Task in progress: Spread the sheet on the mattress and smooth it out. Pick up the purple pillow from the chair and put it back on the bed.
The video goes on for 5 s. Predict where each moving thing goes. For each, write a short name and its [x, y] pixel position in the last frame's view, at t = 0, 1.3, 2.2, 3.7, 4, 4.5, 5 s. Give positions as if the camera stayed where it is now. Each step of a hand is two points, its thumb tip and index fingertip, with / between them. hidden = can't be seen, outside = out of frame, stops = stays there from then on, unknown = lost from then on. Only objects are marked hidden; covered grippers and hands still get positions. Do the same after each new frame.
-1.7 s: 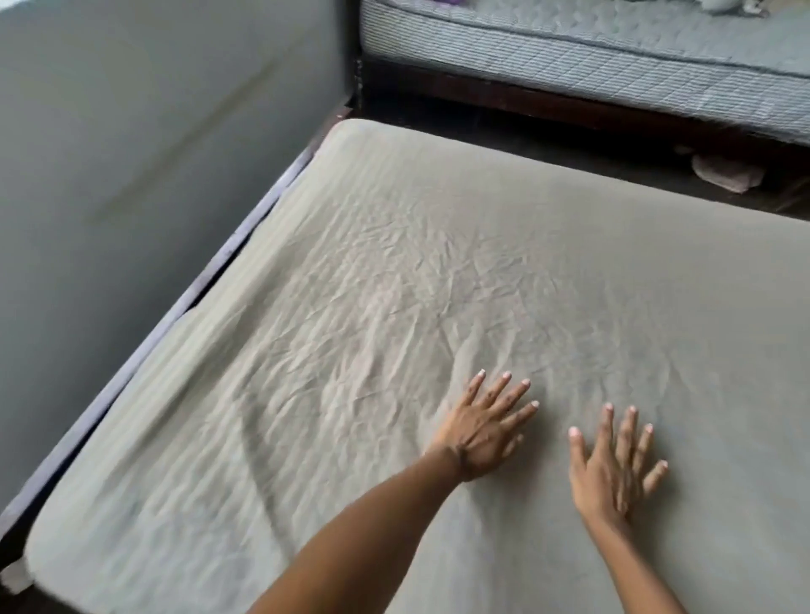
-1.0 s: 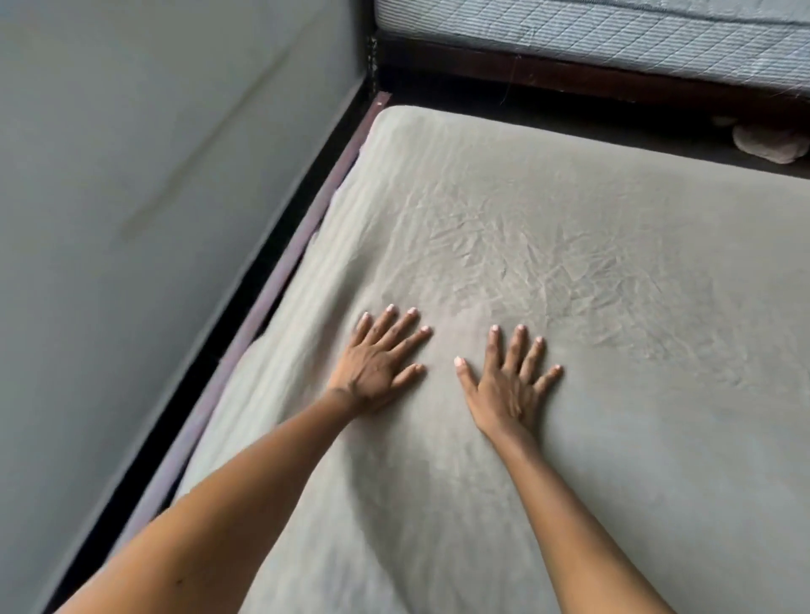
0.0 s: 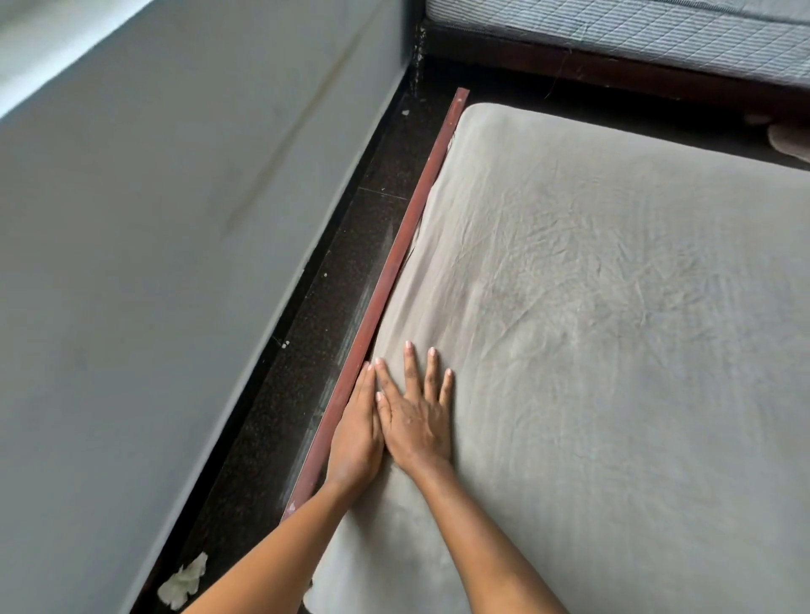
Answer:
beige bed sheet: [607, 373] outside stops
left hand: [381, 393]/[376, 359] outside/[435, 549] outside outside outside outside outside
right hand: [380, 393]/[381, 360] outside/[460, 565] outside outside outside outside outside

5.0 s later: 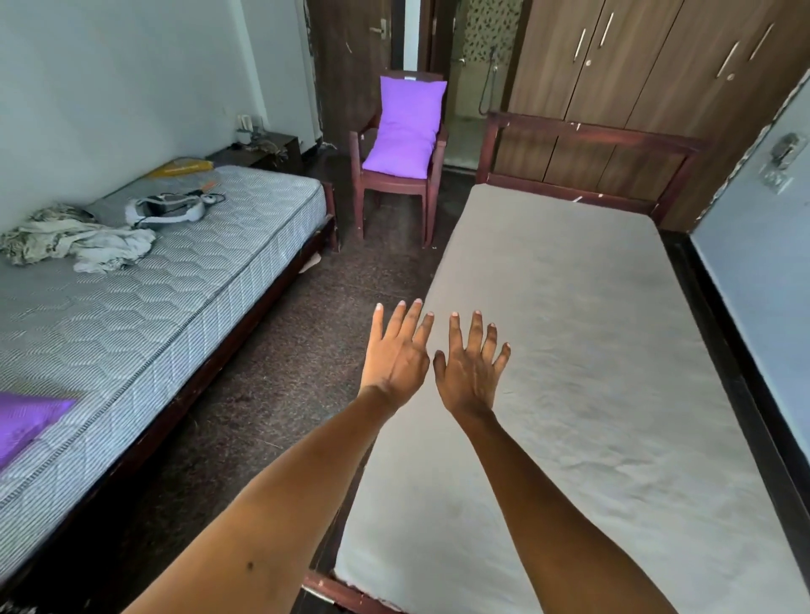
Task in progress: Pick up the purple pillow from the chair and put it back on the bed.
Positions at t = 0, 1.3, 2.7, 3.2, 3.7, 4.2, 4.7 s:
purple dotted pillow: [406, 129] [406, 129] [406, 129] [406, 129] [406, 129] [407, 127] [409, 104]
left hand: [426, 342]/[428, 305] [295, 221]/[302, 201] [364, 115]/[369, 109] [386, 104]/[389, 103] [390, 107]/[391, 106] [398, 116]/[379, 121] [400, 89]/[396, 86]
right hand: [435, 356]/[459, 318] [313, 224]/[327, 200] [385, 112]/[389, 101] [404, 107]/[407, 98] [416, 116]/[423, 109] [421, 122]/[437, 132] [431, 96]/[433, 104]

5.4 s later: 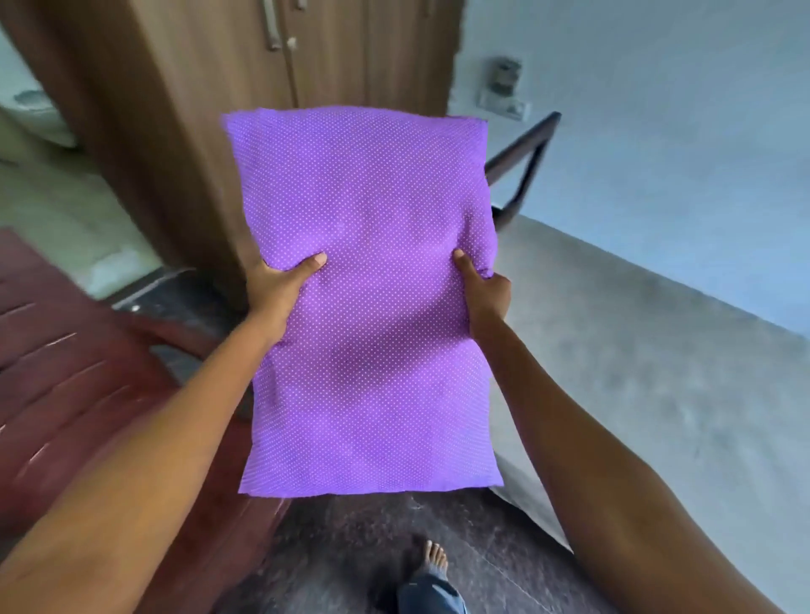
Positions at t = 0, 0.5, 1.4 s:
purple dotted pillow: [373, 304] [539, 280] [516, 303]
left hand: [324, 256]/[300, 244] [532, 216]/[513, 210] [522, 265]/[497, 246]
right hand: [458, 248]/[470, 282] [638, 246]/[628, 277] [549, 287]/[575, 286]

